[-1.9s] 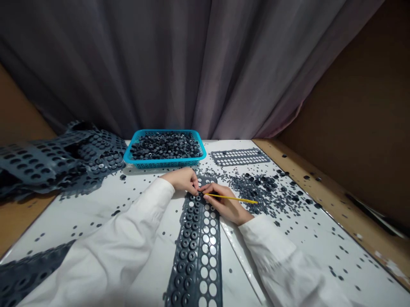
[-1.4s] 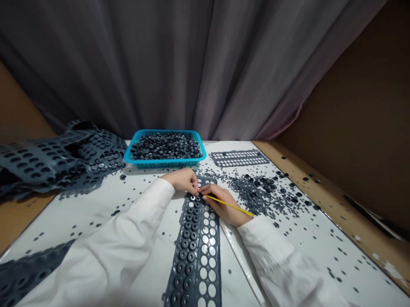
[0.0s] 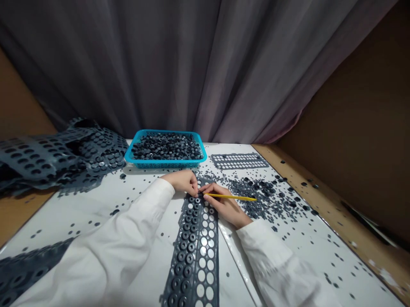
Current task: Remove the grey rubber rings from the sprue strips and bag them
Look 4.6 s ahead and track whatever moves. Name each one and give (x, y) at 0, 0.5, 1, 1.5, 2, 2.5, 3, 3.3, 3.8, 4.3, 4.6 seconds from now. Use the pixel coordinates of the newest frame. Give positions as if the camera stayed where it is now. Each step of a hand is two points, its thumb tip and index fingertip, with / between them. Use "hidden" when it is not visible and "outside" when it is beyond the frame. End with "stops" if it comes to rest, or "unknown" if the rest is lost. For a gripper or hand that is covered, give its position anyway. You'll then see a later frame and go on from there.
grey rubber sprue strip: (196, 244) (196, 244) (196, 244) (196, 244) (196, 244) (196, 244) (196, 244) (200, 244) (199, 237) (202, 280) (206, 293)
yellow plastic pry tool: (231, 197) (242, 194) (233, 193) (232, 194) (231, 193) (232, 193) (241, 197) (235, 227) outside outside outside
small bunch of grey rubber rings: hidden hidden hidden hidden hidden hidden hidden (180, 199) (182, 214) outside hidden
left hand: (198, 197)/(196, 195) (198, 189)/(198, 187) (195, 197)/(200, 194) (195, 197)/(201, 196) (197, 194)/(201, 196) (199, 194)/(202, 197) (202, 182)/(198, 181) (183, 190)/(183, 200) (184, 204)/(189, 214) outside/(156, 297) (180, 225)/(175, 225)
right hand: (205, 195)/(205, 197) (213, 186)/(215, 187) (212, 195)/(212, 194) (211, 195)/(213, 196) (210, 195)/(213, 197) (209, 193)/(212, 196) (215, 190)/(215, 191) (214, 208)/(216, 208) outside outside outside

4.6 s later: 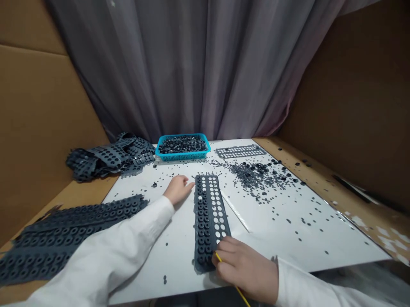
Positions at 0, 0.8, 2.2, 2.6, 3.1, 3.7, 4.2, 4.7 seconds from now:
grey rubber sprue strip: (211, 218) (196, 220) stops
yellow plastic pry tool: (233, 281) (243, 250) (208, 184) (209, 188) (206, 203) stops
white craft knife: (235, 212) (235, 212) (235, 212) (235, 212) hidden hidden (224, 178) (220, 182)
left hand: (194, 187)/(191, 188) (174, 180)/(177, 180) (189, 196)/(189, 200) (183, 186)/(185, 186) (191, 194)/(189, 190) (194, 199)/(191, 196) (194, 200)/(192, 197) (194, 200)/(193, 201)
right hand: (216, 271)/(221, 279) (220, 240)/(211, 233) (198, 191)/(195, 195) (197, 192)/(195, 197) (202, 191)/(195, 189) (225, 195)/(218, 189) (214, 177)/(209, 170) (200, 192)/(201, 194)

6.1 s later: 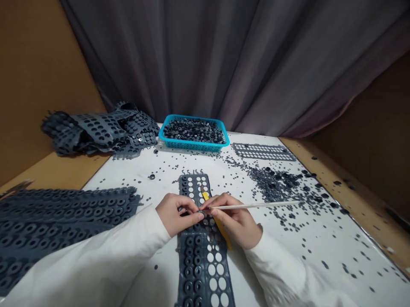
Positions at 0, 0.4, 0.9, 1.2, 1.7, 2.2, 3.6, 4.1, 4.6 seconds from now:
white craft knife: (252, 206) (246, 202) (251, 208) (252, 208) (264, 191) (234, 247) (228, 188) stops
left hand: (201, 214)/(198, 218) (202, 215)/(200, 217) (202, 214)/(198, 218) (202, 217)/(201, 216) (205, 222)/(204, 213) (205, 221)/(203, 214) unknown
right hand: (213, 210)/(211, 212) (214, 209)/(212, 211) (212, 213)/(211, 213) (214, 206)/(211, 206) (227, 185)/(230, 185) (209, 227)/(203, 216) unknown

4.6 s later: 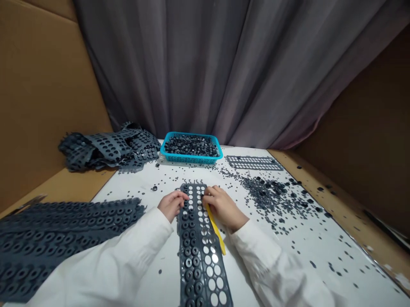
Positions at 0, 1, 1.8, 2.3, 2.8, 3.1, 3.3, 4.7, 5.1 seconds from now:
yellow plastic pry tool: (215, 227) (229, 224) (223, 200) (221, 199) (221, 201) (222, 201) (222, 201) (221, 205) (221, 205)
left hand: (184, 200)/(187, 199) (192, 213)/(194, 211) (191, 213)/(196, 210) (191, 213)/(195, 210) (193, 211)/(193, 213) (193, 209)/(193, 214) (190, 196)/(191, 200) (190, 204)/(194, 207) (192, 220)/(194, 215)
right hand: (207, 204)/(205, 209) (203, 203)/(202, 205) (199, 205)/(204, 208) (201, 198)/(206, 205) (201, 200)/(203, 207) (201, 200)/(203, 207) (201, 200)/(204, 207) (201, 204)/(205, 213) (201, 205)/(204, 213)

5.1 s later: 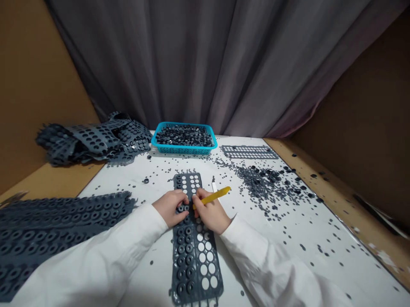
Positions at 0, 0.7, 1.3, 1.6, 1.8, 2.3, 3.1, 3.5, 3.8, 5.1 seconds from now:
yellow plastic pry tool: (214, 196) (214, 198) (222, 193) (218, 195) (217, 196) (214, 196) (227, 189) (197, 191) (226, 177) (210, 196)
left hand: (185, 212)/(187, 207) (187, 203)/(186, 207) (186, 207)/(189, 204) (186, 208)/(189, 204) (186, 208)/(189, 205) (189, 204)/(189, 207) (187, 199)/(186, 200) (186, 202)/(186, 201) (181, 195)/(186, 196) (186, 205)/(187, 204)
right hand: (194, 196)/(197, 205) (194, 196)/(197, 204) (198, 189)/(201, 198) (195, 193)/(200, 203) (194, 195)/(199, 204) (194, 196)/(197, 205) (202, 181)/(201, 184) (194, 180)/(193, 178) (206, 173)/(197, 173) (198, 199)/(197, 203)

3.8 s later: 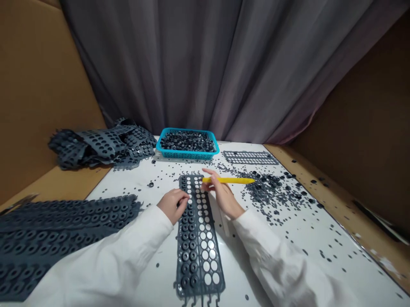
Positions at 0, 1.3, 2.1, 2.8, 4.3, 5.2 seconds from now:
yellow plastic pry tool: (229, 181) (213, 200) (215, 199) (216, 200) (218, 202) (212, 199)
left hand: (185, 198)/(190, 200) (189, 208)/(190, 208) (191, 204)/(190, 207) (190, 207)/(190, 207) (188, 194)/(182, 198) (188, 202)/(188, 205)
right hand: (209, 177)/(200, 177) (201, 202)/(201, 206) (202, 201)/(202, 205) (201, 201)/(201, 205) (202, 205)/(203, 210) (202, 205)/(205, 209)

